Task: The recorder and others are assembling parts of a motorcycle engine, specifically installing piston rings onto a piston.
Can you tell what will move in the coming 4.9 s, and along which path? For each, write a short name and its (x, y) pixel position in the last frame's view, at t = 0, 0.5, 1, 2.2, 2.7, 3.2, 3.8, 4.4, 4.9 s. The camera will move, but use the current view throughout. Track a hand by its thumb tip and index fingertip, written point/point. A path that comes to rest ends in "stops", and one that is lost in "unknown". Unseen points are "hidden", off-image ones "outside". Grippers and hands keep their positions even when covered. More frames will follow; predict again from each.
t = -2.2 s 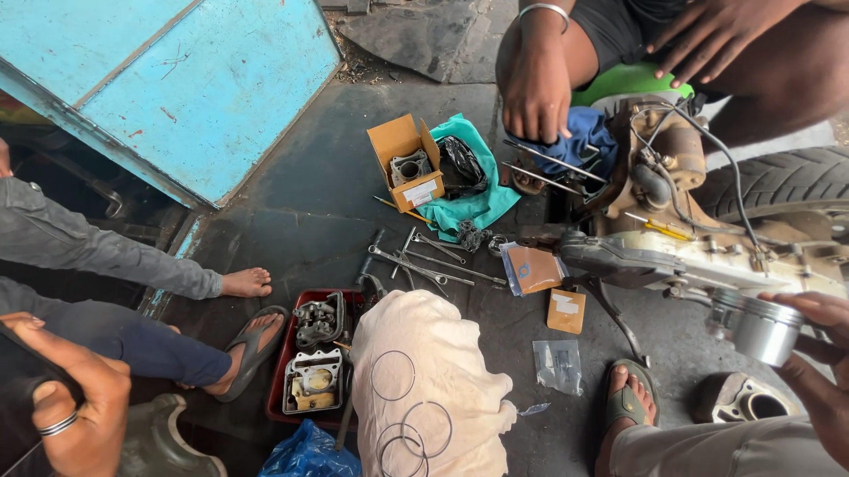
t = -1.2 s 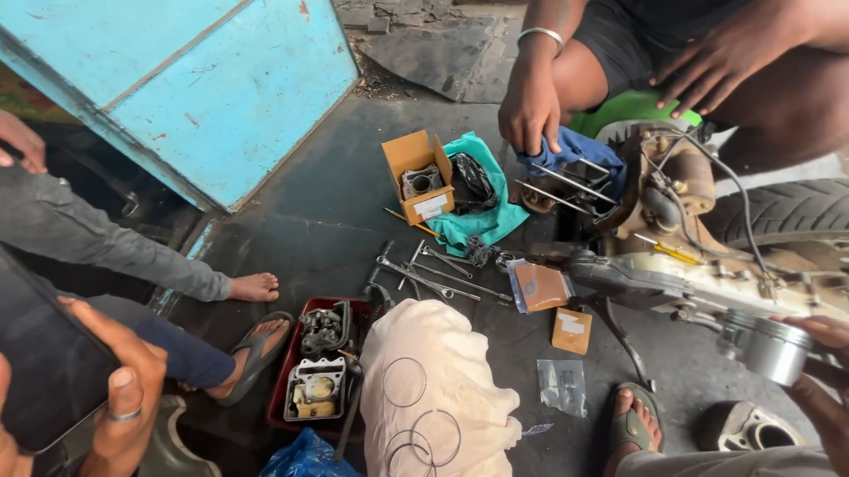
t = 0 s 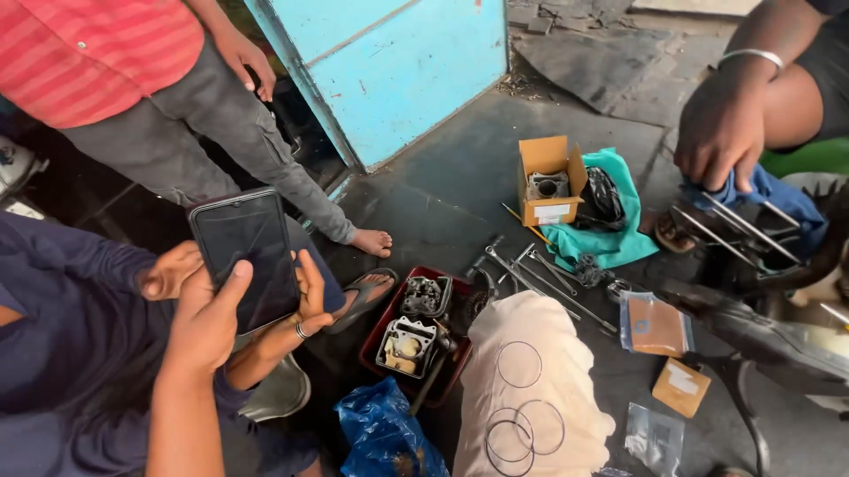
black smartphone: (247, 261) (138, 307) (507, 374) hidden hidden hidden hidden hidden hidden
left hand: (233, 267)/(237, 242) (118, 265)/(155, 217) (547, 432)/(525, 334) unknown

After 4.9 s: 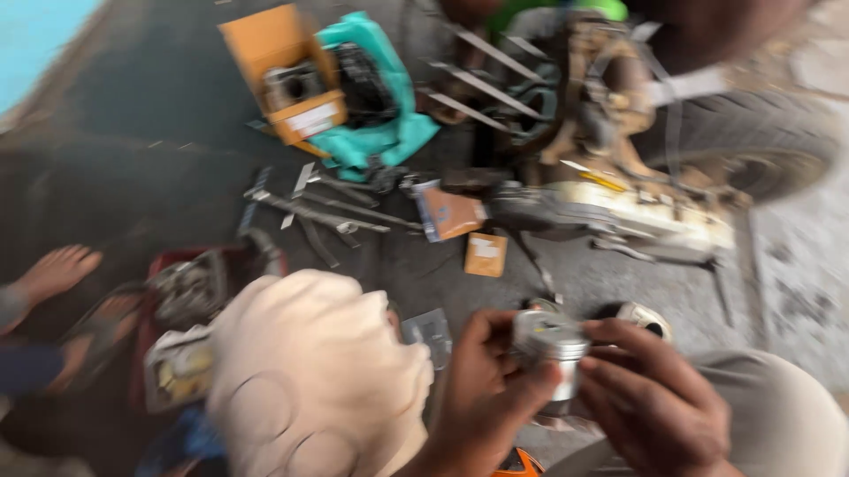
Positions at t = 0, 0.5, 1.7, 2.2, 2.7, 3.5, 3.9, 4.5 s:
silver piston: (549, 352) (349, 466) (342, 455) (404, 436) (441, 432) (443, 417) (447, 410) (444, 406)
thin metal piston ring: (260, 407) (260, 407) (414, 397) (452, 387) (483, 426) (477, 432) (475, 417) (467, 415)
left hand: (546, 368)/(527, 322) outside outside/(333, 417) outside/(384, 401) (445, 454)/(433, 392) (425, 415)/(420, 368) (421, 403)/(433, 369) (431, 402)/(428, 372)
right hand: (573, 383)/(587, 363) (524, 402)/(526, 367) (460, 364)/(455, 349) (499, 392)/(486, 375) (517, 430)/(511, 418) (510, 446)/(494, 428) (505, 429)/(493, 412) (501, 450)/(487, 434)

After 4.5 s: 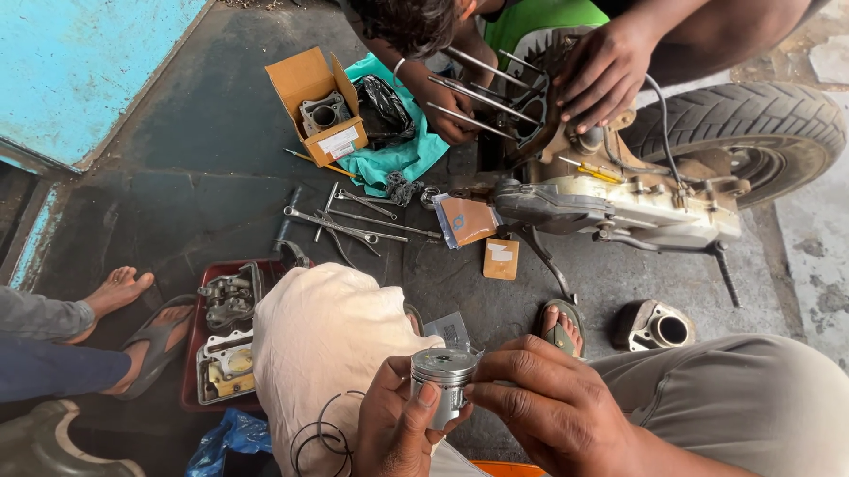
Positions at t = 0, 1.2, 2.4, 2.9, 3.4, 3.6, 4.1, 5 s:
silver piston: (443, 384) (444, 380) (447, 371) (442, 370) (438, 374) (428, 374) (424, 380) (452, 387)
thin metal piston ring: (450, 363) (448, 363) (449, 360) (444, 360) (440, 365) (429, 367) (423, 375) (459, 368)
left hand: (429, 376)/(431, 358) (438, 381)/(431, 361) (451, 382)/(439, 343) (425, 370)/(438, 338) (391, 369)/(444, 342) (384, 376)/(435, 342) (388, 395)/(424, 341) (483, 397)/(421, 331)
right hand: (488, 408)/(472, 388) (490, 402)/(468, 385) (493, 433)/(472, 381) (481, 408)/(472, 377) (470, 417)/(481, 365) (467, 412)/(472, 358) (468, 413)/(462, 359) (474, 407)/(473, 350)

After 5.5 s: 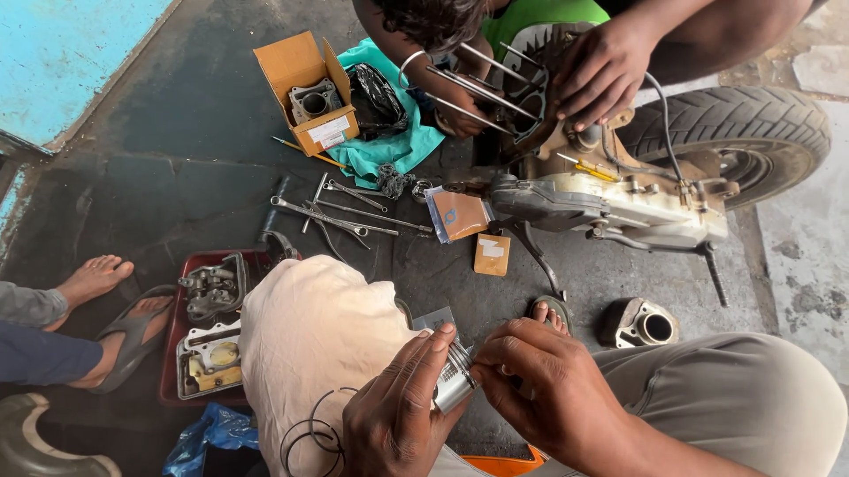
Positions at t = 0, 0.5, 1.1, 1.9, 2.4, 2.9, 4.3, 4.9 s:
silver piston: (448, 376) (451, 373) (447, 372) (444, 371) (447, 365) (441, 365) (472, 367) (477, 372)
left hand: (476, 389)/(439, 341) (465, 391)/(445, 369) (466, 385)/(442, 335) (472, 390)/(435, 331) (475, 384)/(436, 324) (469, 379)/(423, 328) (460, 402)/(444, 336) (453, 394)/(438, 405)
right hand: (477, 378)/(481, 362) (476, 380)/(482, 366) (477, 381)/(480, 365) (480, 386)/(476, 361) (476, 396)/(476, 367) (467, 398)/(474, 378) (477, 422)/(472, 340) (487, 428)/(475, 349)

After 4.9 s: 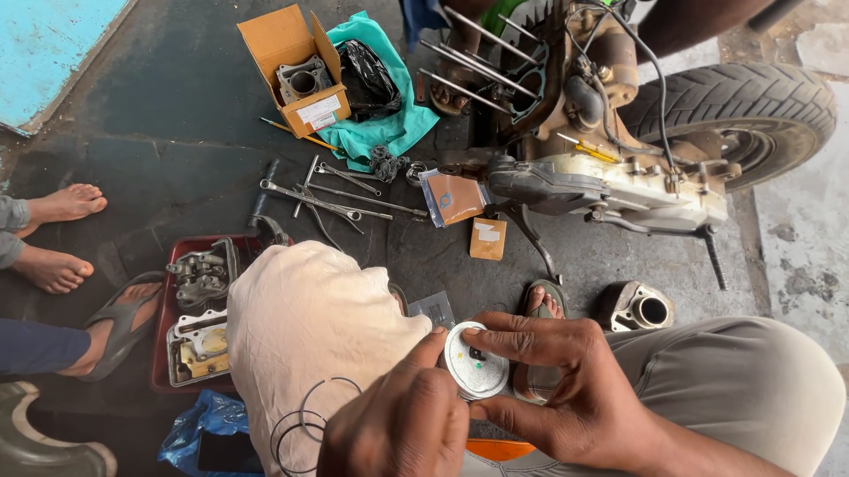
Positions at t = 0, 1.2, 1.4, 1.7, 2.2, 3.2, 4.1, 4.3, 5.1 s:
silver piston: (474, 360) (511, 268) (545, 201) (551, 172) (547, 172) (557, 182) (523, 157) (521, 159) (527, 165)
left hand: (448, 383)/(433, 395) (497, 301)/(469, 256) (532, 222)/(513, 174) (534, 190)/(519, 148) (524, 170)/(514, 144) (534, 163)/(534, 152) (498, 131)/(510, 116) (502, 137)/(512, 120) (519, 159)/(520, 135)
right hand: (484, 418)/(471, 337) (518, 324)/(505, 252) (544, 247)/(533, 185) (549, 219)/(543, 160) (561, 227)/(546, 164) (576, 218)/(554, 159) (563, 180)/(548, 138) (554, 183)/(547, 141) (562, 188)/(551, 150)

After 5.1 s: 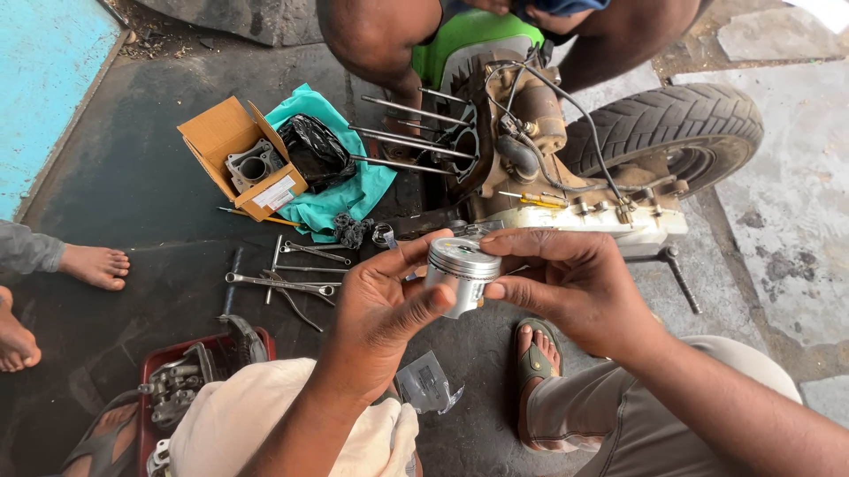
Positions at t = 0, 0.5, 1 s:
left hand: (443, 292)/(452, 241) (463, 303)/(450, 238) (479, 321)/(447, 240)

